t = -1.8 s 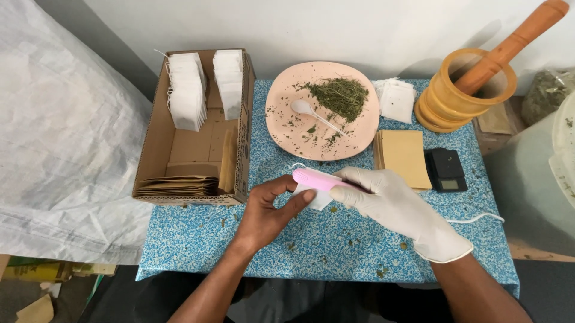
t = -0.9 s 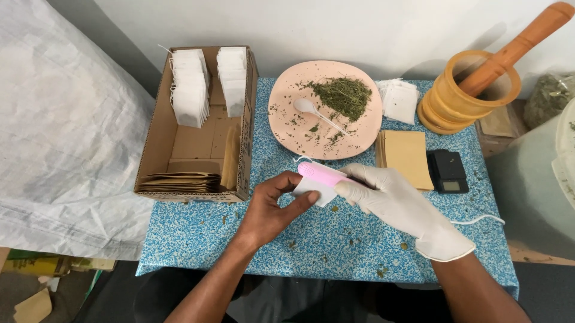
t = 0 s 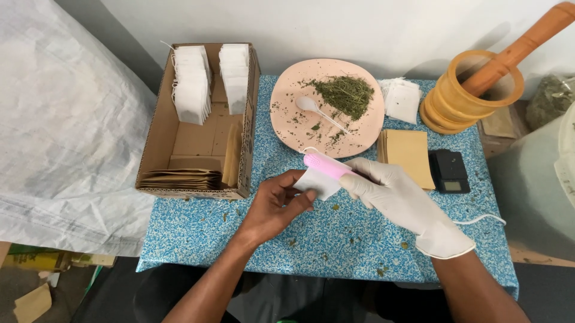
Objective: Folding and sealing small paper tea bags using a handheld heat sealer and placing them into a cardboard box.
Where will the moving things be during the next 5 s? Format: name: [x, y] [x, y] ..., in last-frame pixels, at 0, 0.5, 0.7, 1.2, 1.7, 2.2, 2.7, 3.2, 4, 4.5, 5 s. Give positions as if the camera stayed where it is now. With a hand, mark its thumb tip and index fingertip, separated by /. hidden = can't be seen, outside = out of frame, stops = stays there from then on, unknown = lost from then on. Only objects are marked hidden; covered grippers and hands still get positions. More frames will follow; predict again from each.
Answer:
left hand: [313, 195]/[320, 182] [311, 189]/[319, 176] [308, 183]/[316, 181] [309, 184]/[314, 184] [305, 179]/[313, 180] [310, 185]/[314, 183] [314, 186]/[317, 184] stops

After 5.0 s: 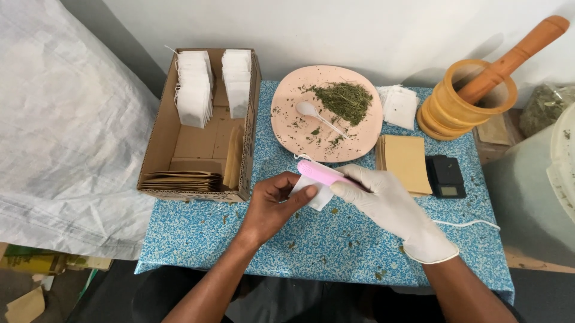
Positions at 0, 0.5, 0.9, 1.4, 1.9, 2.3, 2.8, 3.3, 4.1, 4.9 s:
white paper tea bag: [314, 191] [314, 191] [314, 191] [314, 190] [315, 191] [315, 191] [315, 193] [313, 187] [295, 168] [295, 168]
pink handheld heat sealer: [333, 179] [333, 178] [334, 178] [334, 178] [335, 178] [334, 179] [334, 179] [337, 176] [352, 183] [335, 199]
left hand: [315, 191]/[313, 189] [314, 190]/[312, 189] [314, 190]/[313, 189] [316, 191]/[316, 190] [312, 189]/[315, 188] [313, 190]/[316, 188] [313, 190]/[316, 187] [310, 185]/[312, 184] [287, 169]/[294, 167] [288, 169]/[292, 167]
right hand: [330, 184]/[329, 182] [331, 184]/[328, 181] [331, 184]/[329, 182] [332, 184]/[329, 182] [332, 185]/[330, 182] [332, 185]/[329, 184] [332, 188]/[329, 184] [333, 181]/[330, 172] [340, 192]/[350, 170] [327, 211]/[337, 187]

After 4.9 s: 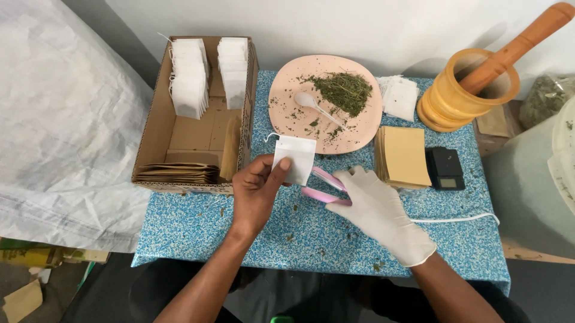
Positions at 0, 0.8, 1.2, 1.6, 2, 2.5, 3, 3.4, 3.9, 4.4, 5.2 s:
white paper tea bag: [294, 160] [296, 160] [295, 161] [295, 161] [295, 160] [295, 160] [291, 158] [298, 162] [318, 183] [322, 189] [329, 200]
pink handheld heat sealer: [334, 191] [335, 193] [340, 202] stops
brown paper envelope: [405, 155] [405, 155] [405, 155] [405, 155] [402, 154] [404, 149] [411, 138] [371, 144] [329, 168] [295, 203] [298, 213]
left hand: [287, 161]/[290, 159] [288, 162]/[293, 161] [287, 164]/[292, 160] [287, 166]/[292, 161] [286, 166]/[292, 162] [287, 165]/[292, 161] [282, 164]/[289, 160] [287, 169]/[292, 167] [306, 189]/[312, 181] [315, 193]/[320, 193] [320, 206]/[329, 197]
right hand: [326, 204]/[336, 179] [327, 205]/[333, 178] [378, 173]/[389, 144] [399, 188]/[407, 144] [401, 187]/[398, 159] [420, 170]/[418, 166] [446, 144]/[447, 143] [414, 154]/[405, 147] [368, 163]/[355, 165] [340, 182]/[332, 194] [340, 190]/[322, 156]

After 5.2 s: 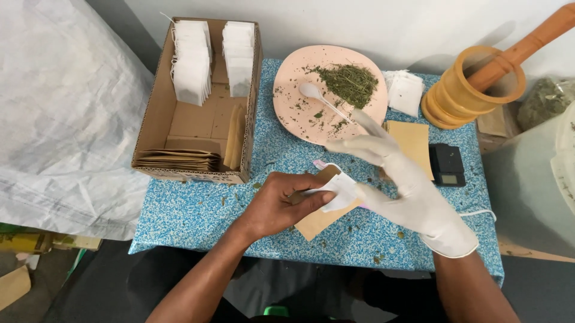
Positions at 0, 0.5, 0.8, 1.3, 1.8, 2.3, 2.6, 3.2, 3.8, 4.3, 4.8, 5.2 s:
white paper tea bag: [337, 193] [334, 191] [330, 187] [326, 184] [342, 183] [375, 156] [351, 164] [344, 206] [337, 210] hidden hidden hidden
brown paper envelope: [322, 205] [321, 206] [318, 201] [316, 200] [311, 194] [314, 186] [316, 190] [316, 189] [310, 195] [318, 200] [325, 204] [324, 197]
left hand: [327, 199]/[336, 190] [328, 198]/[338, 187] [324, 195]/[333, 176] [323, 189]/[332, 180] [322, 186]/[328, 181] [314, 184]/[318, 183] [318, 193]/[318, 190] [319, 186]/[311, 192] [311, 177]/[311, 182] [322, 181]/[317, 187] [329, 190]/[320, 198] [340, 223]/[339, 163]
right hand: [352, 183]/[335, 148] [340, 185]/[327, 168] [343, 184]/[329, 148] [340, 193]/[328, 194] [354, 181]/[346, 184] [388, 160]/[377, 158] [345, 182]/[341, 173] [329, 181]/[337, 191] [322, 180]/[332, 204] [330, 186]/[334, 196] [329, 194]/[327, 196] [333, 189]/[321, 188]

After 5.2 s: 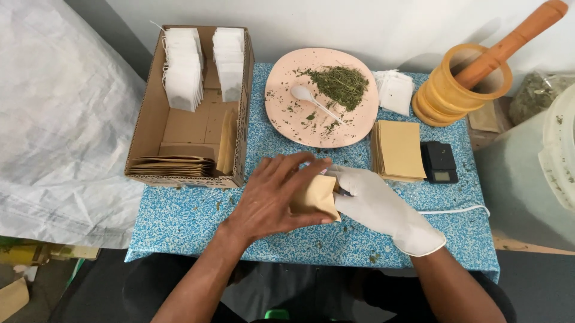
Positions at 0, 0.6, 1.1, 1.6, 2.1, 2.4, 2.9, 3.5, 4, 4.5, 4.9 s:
white paper tea bag: hidden hidden hidden hidden hidden hidden hidden [364, 155] [348, 159] [346, 156] [339, 157]
brown paper envelope: [316, 197] [318, 206] [317, 211] [321, 207] [324, 208] [324, 205] [322, 200] [315, 182] stops
left hand: [333, 222]/[330, 163] [338, 228]/[331, 178] [339, 236]/[332, 174] [339, 241]/[340, 174] [325, 224]/[345, 174] [325, 219]/[342, 175] [327, 215]/[336, 171] [331, 206]/[309, 158] [333, 210]/[311, 158] stops
right hand: [325, 189]/[314, 189] [318, 206]/[304, 197] [316, 222]/[302, 206] [311, 217]/[300, 201] [318, 204]/[311, 198] [323, 200]/[317, 200] [311, 203]/[314, 189] [369, 167]/[367, 149] [350, 175]/[343, 157] [345, 170]/[340, 149] [333, 180]/[327, 156]

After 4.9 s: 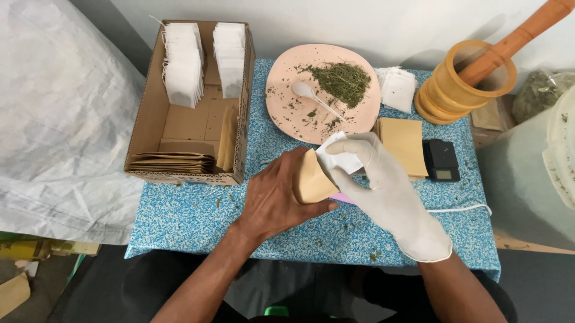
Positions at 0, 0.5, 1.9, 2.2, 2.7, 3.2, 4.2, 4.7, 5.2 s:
brown paper envelope: [314, 179] [309, 172] [315, 169] [305, 191] [303, 203] [308, 200] [305, 209] [306, 210] [308, 201]
left hand: [334, 207]/[309, 152] [329, 194]/[300, 146] [329, 194]/[311, 158] [319, 222]/[325, 168] [305, 218]/[332, 188] [301, 213]/[326, 179] [304, 223]/[328, 193] [310, 222]/[331, 191] [286, 208]/[323, 176]
right hand: [333, 178]/[326, 154] [334, 165]/[330, 119] [323, 171]/[315, 168] [328, 195]/[341, 206] [316, 209]/[323, 215] [325, 208]/[329, 215] [318, 219]/[320, 218] [335, 220]/[334, 224] [336, 211]/[343, 213]

